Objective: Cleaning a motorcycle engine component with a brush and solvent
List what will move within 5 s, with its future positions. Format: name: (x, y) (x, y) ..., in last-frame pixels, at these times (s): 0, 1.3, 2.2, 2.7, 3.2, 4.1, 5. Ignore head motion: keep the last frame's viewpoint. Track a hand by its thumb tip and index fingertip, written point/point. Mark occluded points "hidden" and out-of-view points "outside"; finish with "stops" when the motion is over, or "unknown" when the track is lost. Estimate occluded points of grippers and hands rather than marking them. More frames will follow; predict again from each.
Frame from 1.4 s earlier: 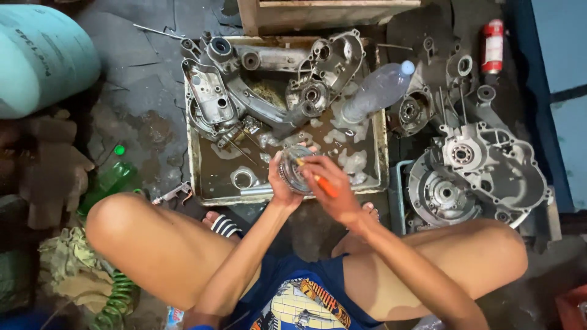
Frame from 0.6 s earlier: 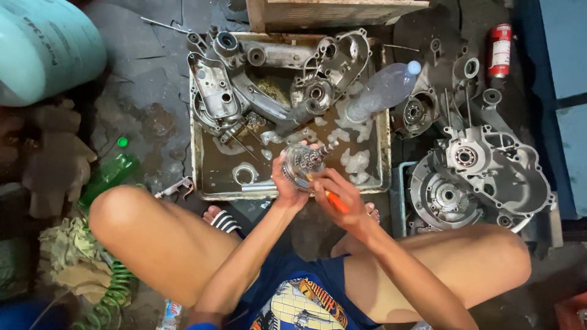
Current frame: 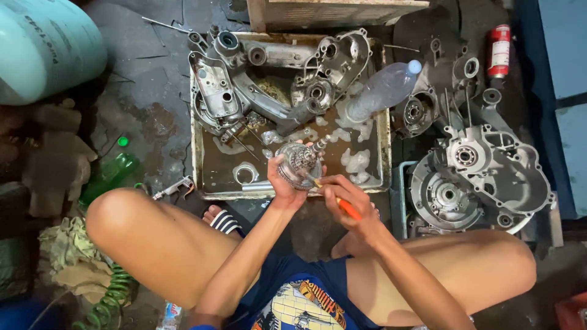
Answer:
orange-handled paintbrush: (337, 199) (364, 169) (364, 168) (362, 167) (357, 173) (353, 181) (337, 193)
left hand: (278, 156)/(301, 139) (274, 164)/(314, 139) (276, 164)/(315, 141) (274, 167)/(314, 140) (272, 164)/(308, 138) (272, 165)/(300, 142) (274, 164)/(297, 146)
right hand: (324, 192)/(318, 196) (378, 155)/(358, 169) (378, 156)/(358, 167) (375, 151)/(356, 164) (367, 161)/(349, 172) (367, 169)/(345, 177) (332, 188)/(323, 181)

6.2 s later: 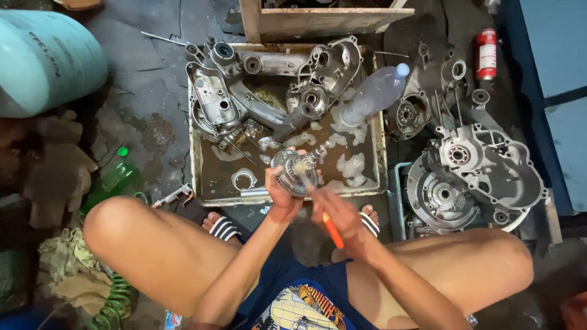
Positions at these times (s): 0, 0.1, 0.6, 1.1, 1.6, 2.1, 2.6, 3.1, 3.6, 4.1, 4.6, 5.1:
round metal gear assembly with shaft: (296, 171) (298, 171) (298, 172) (300, 176) (310, 187) (317, 205) (319, 205) (316, 197) (307, 185) (298, 177) (296, 177) (292, 170)
orange-handled paintbrush: (321, 207) (317, 213) (321, 203) (323, 199) (373, 161) (356, 160) (344, 161) (337, 165) (346, 172) (314, 205) (310, 203) (313, 209)
left hand: (279, 169)/(294, 148) (278, 167)/(294, 148) (282, 170)/(294, 149) (282, 173)/(298, 162) (293, 179)/(318, 162) (295, 192)/(338, 183) (300, 192)/(338, 184) (293, 166)/(331, 166) (284, 163)/(315, 160) (272, 163)/(305, 155) (271, 164)/(304, 155) (261, 158)/(296, 145)
right hand: (314, 206)/(312, 196) (308, 210)/(304, 200) (317, 202)/(314, 190) (319, 192)/(309, 187) (372, 148)/(359, 164) (353, 148)/(343, 162) (336, 153)/(334, 168) (328, 155)/(327, 171) (330, 175)/(326, 167) (307, 205)/(294, 187) (293, 201)/(284, 195) (296, 209)/(291, 205)

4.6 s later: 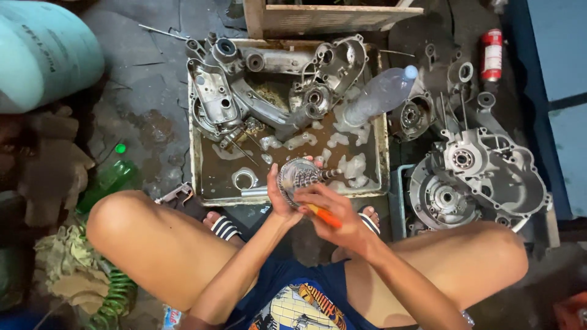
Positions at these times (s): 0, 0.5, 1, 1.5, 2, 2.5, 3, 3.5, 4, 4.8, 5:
round metal gear assembly with shaft: (300, 180) (296, 173) (292, 173) (295, 177) (302, 185) (317, 200) (323, 206) (322, 207) (317, 201) (311, 196) (311, 196)
orange-handled paintbrush: (317, 210) (320, 216) (354, 181) (365, 168) (369, 161) (361, 164) (350, 164) (343, 161) (345, 158) (358, 154) (347, 158)
left hand: (275, 166)/(308, 157) (265, 160)/(301, 147) (265, 171)/(296, 143) (268, 175)/(308, 144) (276, 178)/(320, 155) (287, 171)/(337, 169) (292, 173)/(338, 179) (291, 172)/(332, 168) (289, 175)/(331, 168) (280, 170)/(327, 167) (282, 172)/(326, 170)
right hand: (300, 208)/(291, 202) (303, 216)/(297, 212) (340, 176)/(334, 175) (352, 163)/(346, 165) (355, 158)/(350, 163) (349, 159)/(343, 168) (334, 161)/(336, 178) (326, 165)/(326, 169) (333, 164)/(333, 170) (344, 154)/(343, 163) (333, 159)/(332, 164)

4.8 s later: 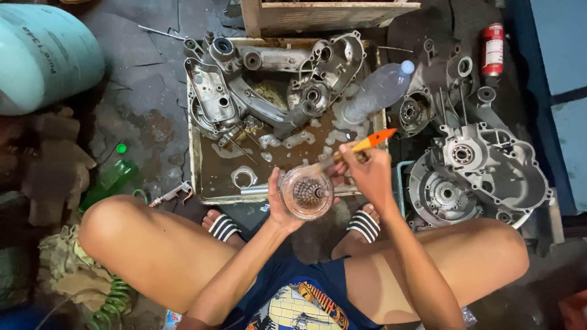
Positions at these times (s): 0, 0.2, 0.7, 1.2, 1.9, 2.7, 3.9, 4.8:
round metal gear assembly with shaft: (306, 192) (307, 192) (304, 189) (303, 187) (293, 179) (288, 175) (294, 180) (286, 174)
orange-handled paintbrush: (352, 149) (341, 154) (342, 156) (352, 151) (356, 155) (346, 170) (357, 162) (350, 190)
left hand: (275, 167)/(322, 163) (276, 169)/(321, 167) (273, 166)/(318, 161) (270, 166)/(316, 159) (259, 159)/(306, 146) (255, 159)/(295, 141) (266, 162)/(307, 147) (254, 160)/(290, 140)
right hand: (338, 150)/(338, 159) (327, 155)/(327, 160) (320, 158)/(322, 169) (328, 155)/(326, 156) (338, 154)/(332, 162) (327, 168)/(326, 171) (338, 156)/(336, 162) (329, 182)/(328, 187)

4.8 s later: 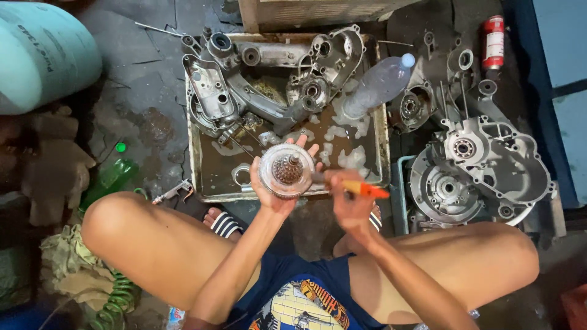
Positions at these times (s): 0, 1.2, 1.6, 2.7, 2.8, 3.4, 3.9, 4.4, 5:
round metal gear assembly with shaft: (287, 171) (305, 183) (302, 182) (291, 173) (289, 172) (288, 171) (296, 177) (309, 189) (318, 196)
orange-handled paintbrush: (351, 186) (312, 205) (305, 233) (322, 209) (331, 204) (351, 184) (358, 181) (363, 177) (348, 175)
left hand: (254, 157)/(291, 137) (280, 168)/(315, 156) (274, 166)/(311, 153) (258, 157)/(295, 141) (256, 157)/(293, 141) (257, 156)/(294, 138) (266, 157)/(311, 144) (279, 164)/(328, 157) (292, 173)/(333, 171)
right hand: (330, 179)/(329, 183) (307, 207)/(298, 194) (294, 221)/(288, 210) (311, 195)/(318, 216) (319, 194)/(324, 213) (340, 177)/(342, 193) (344, 174)/(346, 189) (352, 168)/(355, 187) (340, 174)/(342, 181)

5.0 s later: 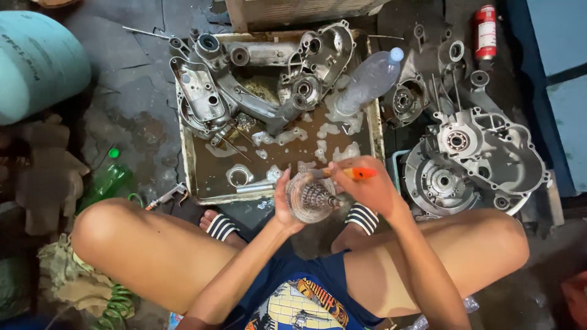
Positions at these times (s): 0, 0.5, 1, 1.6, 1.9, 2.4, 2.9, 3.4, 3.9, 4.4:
round metal gear assembly with shaft: (312, 195) (308, 197) (308, 198) (307, 196) (307, 197) (309, 197) (309, 196) (308, 196) (303, 187) (292, 178)
orange-handled paintbrush: (339, 173) (334, 194) (324, 201) (326, 203) (326, 199) (332, 192) (337, 178) (331, 185) (310, 225) (327, 218)
left hand: (285, 173)/(327, 169) (283, 171)/(327, 171) (284, 171)/(325, 171) (283, 173)/(321, 174) (280, 170)/(322, 171) (281, 172)/(319, 175) (278, 170)/(320, 171) (281, 169)/(320, 170) (287, 174)/(313, 163) (268, 168)/(300, 148)
right hand: (331, 172)/(334, 179) (317, 192)/(329, 202) (308, 200)/(325, 208) (310, 204)/(326, 209) (308, 199)/(328, 206) (315, 189)/(328, 197) (322, 171)/(335, 182) (314, 180)/(331, 190) (305, 218)/(310, 212) (314, 206)/(328, 215)

